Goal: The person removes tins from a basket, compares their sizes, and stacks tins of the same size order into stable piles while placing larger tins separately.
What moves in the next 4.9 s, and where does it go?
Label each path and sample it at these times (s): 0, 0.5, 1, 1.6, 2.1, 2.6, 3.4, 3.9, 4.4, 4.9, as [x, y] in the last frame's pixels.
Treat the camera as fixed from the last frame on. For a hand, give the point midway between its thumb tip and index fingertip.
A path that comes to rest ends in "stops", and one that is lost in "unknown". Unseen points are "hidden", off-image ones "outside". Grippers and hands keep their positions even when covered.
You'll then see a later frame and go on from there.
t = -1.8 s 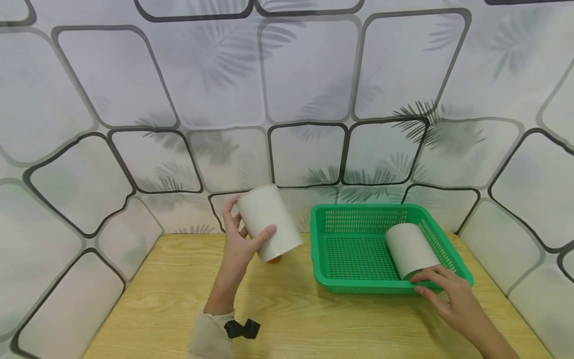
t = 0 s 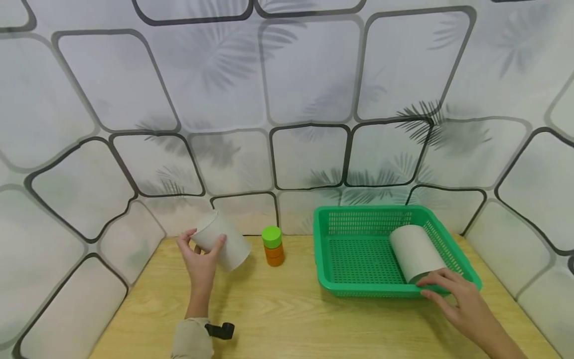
left hand: [210, 232] [221, 236] [227, 239] [225, 238] [217, 231] [235, 227] [314, 233] [355, 233] [375, 224] [399, 227]

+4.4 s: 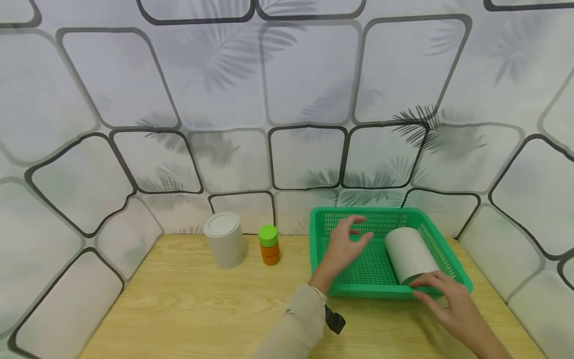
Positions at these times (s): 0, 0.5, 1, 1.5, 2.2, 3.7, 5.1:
white cylindrical tin: [412, 255] [412, 255] [412, 254] [413, 254] [411, 255] [401, 250] [365, 228]
left hand: [370, 225] [394, 229] [401, 234] [404, 239] [404, 242] [395, 232] [360, 207]

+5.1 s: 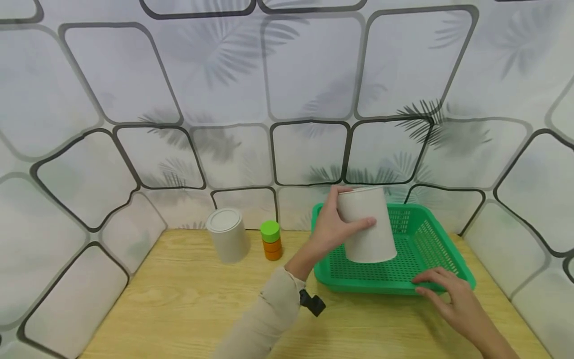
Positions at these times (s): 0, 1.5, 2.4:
white cylindrical tin: [367, 224] [263, 249] [218, 272]
left hand: [362, 203] [262, 240] [219, 264]

